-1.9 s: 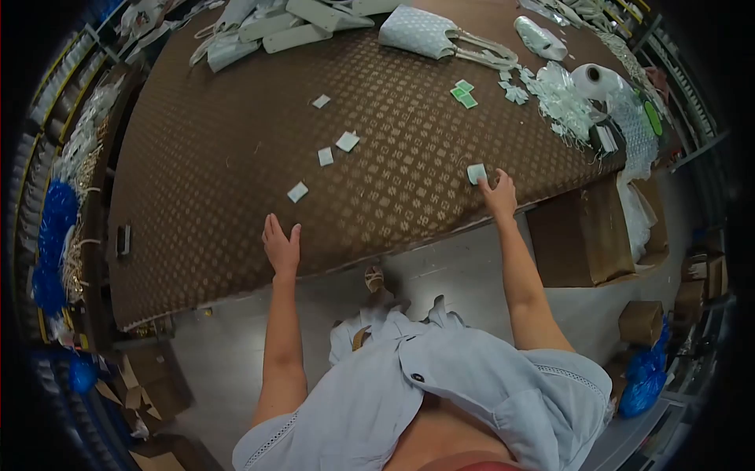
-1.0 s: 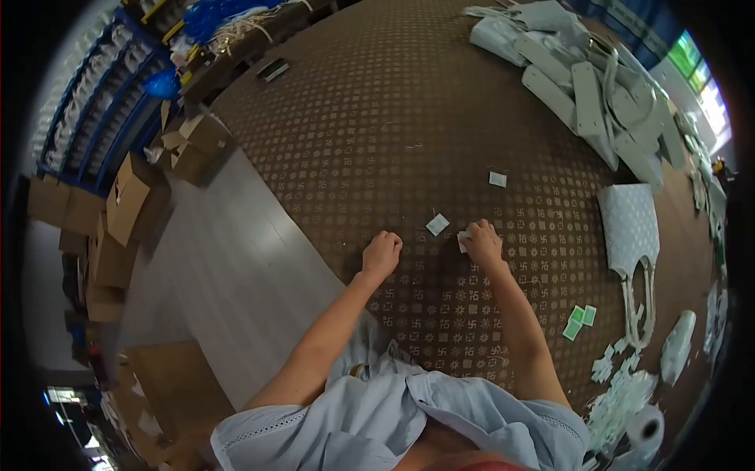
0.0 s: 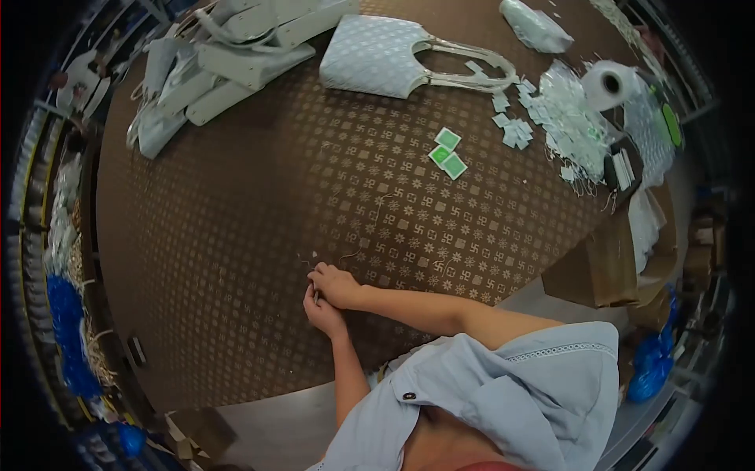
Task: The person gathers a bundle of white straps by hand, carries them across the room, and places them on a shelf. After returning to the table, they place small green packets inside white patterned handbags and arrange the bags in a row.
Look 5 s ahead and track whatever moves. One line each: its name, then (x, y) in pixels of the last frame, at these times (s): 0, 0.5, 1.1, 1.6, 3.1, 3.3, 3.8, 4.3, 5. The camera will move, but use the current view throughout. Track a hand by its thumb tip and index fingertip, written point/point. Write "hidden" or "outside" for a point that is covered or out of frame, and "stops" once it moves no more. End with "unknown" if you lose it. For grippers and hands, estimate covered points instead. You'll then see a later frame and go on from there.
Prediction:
white patterned handbag: (372, 55) (372, 55) (367, 56) (251, 231) (224, 308) (193, 307) (184, 296) (184, 301) (191, 311)
white patterned handbag: hidden hidden (236, 63) (236, 63) (236, 63) (236, 63) (241, 74) (314, 209) (240, 298)
left hand: (321, 292)/(313, 280) (513, 225)/(511, 197) unknown
right hand: (318, 288)/(315, 280) (502, 186)/(501, 182) (418, 89)/(417, 77) (287, 247)/(272, 234) (273, 228)/(253, 208) (271, 117)/(268, 82) (263, 90)/(275, 81) (355, 151)/(369, 129) (252, 317)/(257, 304)

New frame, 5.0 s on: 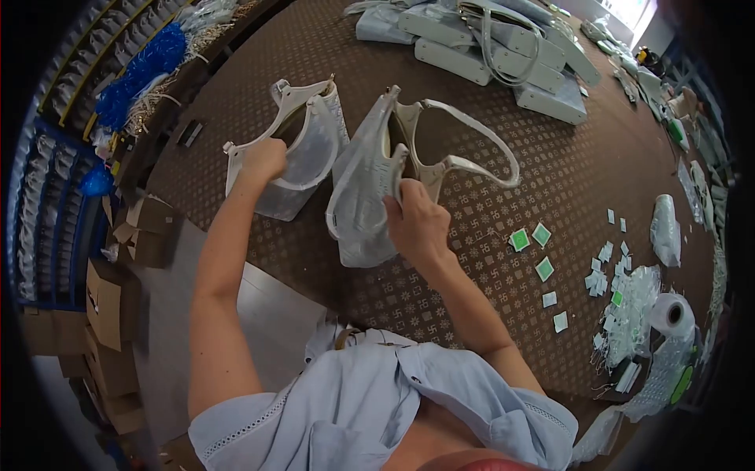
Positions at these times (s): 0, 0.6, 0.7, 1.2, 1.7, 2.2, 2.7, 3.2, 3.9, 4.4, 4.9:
white patterned handbag: (295, 153) (252, 156) (253, 158) (228, 134) (215, 149) stops
white patterned handbag: (377, 183) (299, 147) (297, 148) (265, 136) (258, 138) (259, 138) (263, 132) stops
white patterned handbag: hidden hidden hidden (480, 12) (480, 12) outside (299, 152) (288, 161) (333, 169) (304, 169) (255, 127)
left hand: (276, 160)/(274, 159) (260, 159)/(257, 143) (261, 167)/(255, 140) (223, 141)/(229, 124) (216, 141)/(217, 128) (214, 136)/(210, 122) (356, 209)/(368, 173) (384, 227)/(387, 193) (282, 162)/(317, 175) (309, 208)/(284, 169) (246, 147)/(226, 119)
right hand: (387, 200)/(403, 197) (258, 168)/(259, 131) (271, 173)/(289, 125) (235, 170)/(252, 148) (474, 85)/(500, 74) (436, 84)/(452, 99) (371, 200)/(402, 205) (410, 122)/(430, 118) (365, 189)/(391, 159) (344, 213)/(376, 175) (309, 160)/(321, 152)

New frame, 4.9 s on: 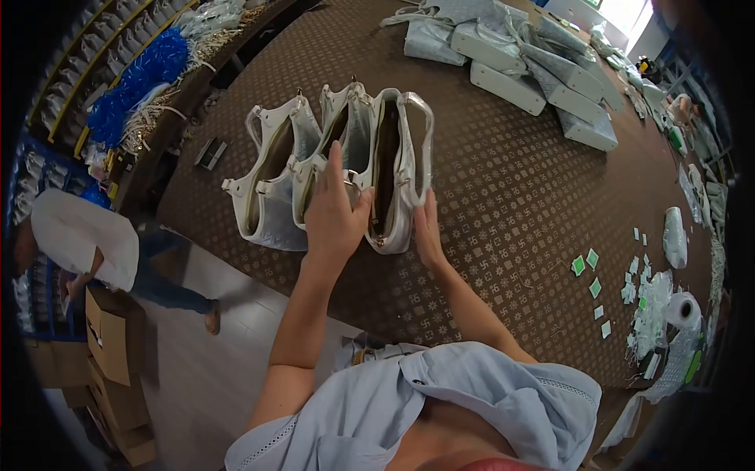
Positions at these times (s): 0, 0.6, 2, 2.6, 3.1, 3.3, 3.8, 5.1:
white patterned handbag: (390, 171) (428, 147) (463, 176) (382, 173) (405, 165) (417, 166) (392, 168) (398, 192)
left hand: (367, 193)/(333, 151) (449, 271)/(454, 240) (474, 267)/(463, 238) (344, 206)/(338, 191) (370, 200)/(331, 182) (389, 200)/(345, 178) (368, 215)/(361, 218) (348, 202)/(338, 202)
right hand: (421, 205)/(421, 192) (450, 215)/(447, 209) (520, 175)/(513, 166) (443, 202)/(438, 197) (432, 193)/(433, 184) (435, 193)/(430, 178) (431, 217)/(425, 205) (454, 213)/(448, 206)

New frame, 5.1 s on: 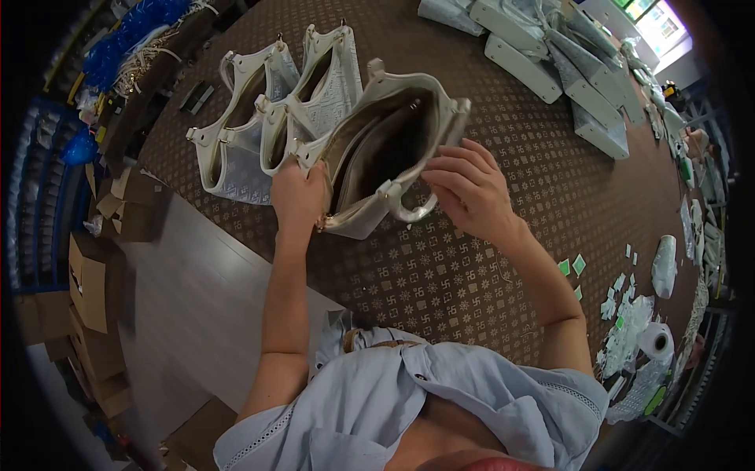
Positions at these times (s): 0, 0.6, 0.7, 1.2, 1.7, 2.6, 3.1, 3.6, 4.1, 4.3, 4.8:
white patterned handbag: (377, 155) (366, 119) stops
white patterned handbag: hidden hidden hidden (595, 89) (595, 89) (598, 131) (582, 224) (577, 242) (510, 285) (483, 297) (482, 273)
white patterned handbag: hidden hidden hidden (613, 131) (613, 131) (601, 183) (583, 274) stops
left hand: (319, 160)/(309, 158) (326, 159)/(313, 147) (324, 161)/(311, 148) (421, 233)/(432, 223) (446, 219)/(449, 202) unknown
right hand: (435, 190)/(429, 181) (364, 211)/(376, 170) (370, 213)/(381, 172) (445, 209)/(460, 181) (588, 94)/(583, 110) (593, 208)/(591, 202) (579, 261)/(605, 248) (547, 193)/(550, 186) (586, 302)/(582, 290) (565, 330)/(560, 322) (528, 350)/(536, 329)

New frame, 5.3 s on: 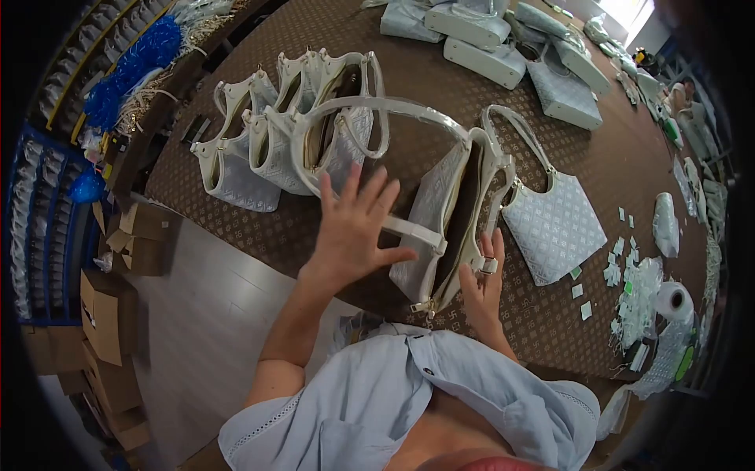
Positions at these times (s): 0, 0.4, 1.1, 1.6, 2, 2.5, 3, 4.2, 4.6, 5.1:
white patterned handbag: (452, 224) (478, 192) (381, 126) stops
white patterned handbag: (554, 227) (554, 227) (554, 227) (564, 225) (553, 227) (534, 257) (536, 266) (449, 160) (435, 136) (431, 142)
left hand: (419, 252)/(407, 201) (424, 187)/(447, 187) (405, 185)/(383, 139) (452, 203)/(454, 171) (512, 217)/(497, 162) (536, 278)/(541, 227) (501, 249)/(496, 253) (441, 193)/(431, 172) (427, 156)/(404, 130) (445, 283)/(455, 268)
right hand: (460, 269)/(491, 235) (477, 217)/(471, 214) (404, 163)/(417, 143) (514, 193)/(520, 183) (548, 225)/(565, 215) (585, 293)/(579, 273) (565, 294)/(587, 298) (470, 187)/(464, 184) (461, 170)/(465, 157) (476, 238)/(474, 234)

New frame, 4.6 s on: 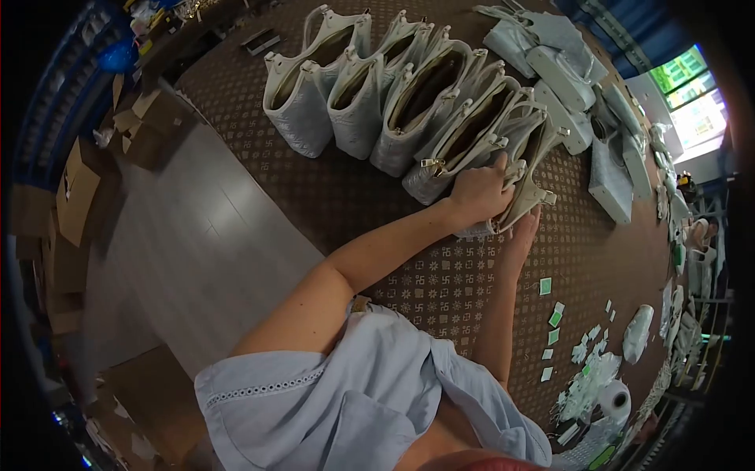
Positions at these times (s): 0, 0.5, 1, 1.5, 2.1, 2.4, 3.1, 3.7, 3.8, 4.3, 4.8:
white patterned handbag: (611, 183) (611, 183) (611, 183) (616, 189) (605, 212) (552, 276) (529, 306) (561, 295) (544, 299) (526, 299) (541, 242)
left hand: (510, 189)/(498, 154) (471, 308)/(488, 299) (489, 260)/(495, 247) (464, 286)/(476, 263) (467, 286)/(480, 264) (469, 285)/(481, 263) (475, 277)/(477, 258) (531, 324)/(546, 298) (519, 317)/(533, 291) (515, 327)/(522, 294) (528, 273)/(529, 258)
right hand: (531, 216)/(531, 204) (499, 275)/(495, 269) (525, 297)/(525, 292) (593, 190)/(611, 188) (594, 222)/(596, 224) (575, 235)/(584, 224) (518, 258)/(518, 267) (556, 345)/(562, 337) (573, 352)/(573, 345) (540, 362)/(531, 357) (537, 279)/(542, 258)

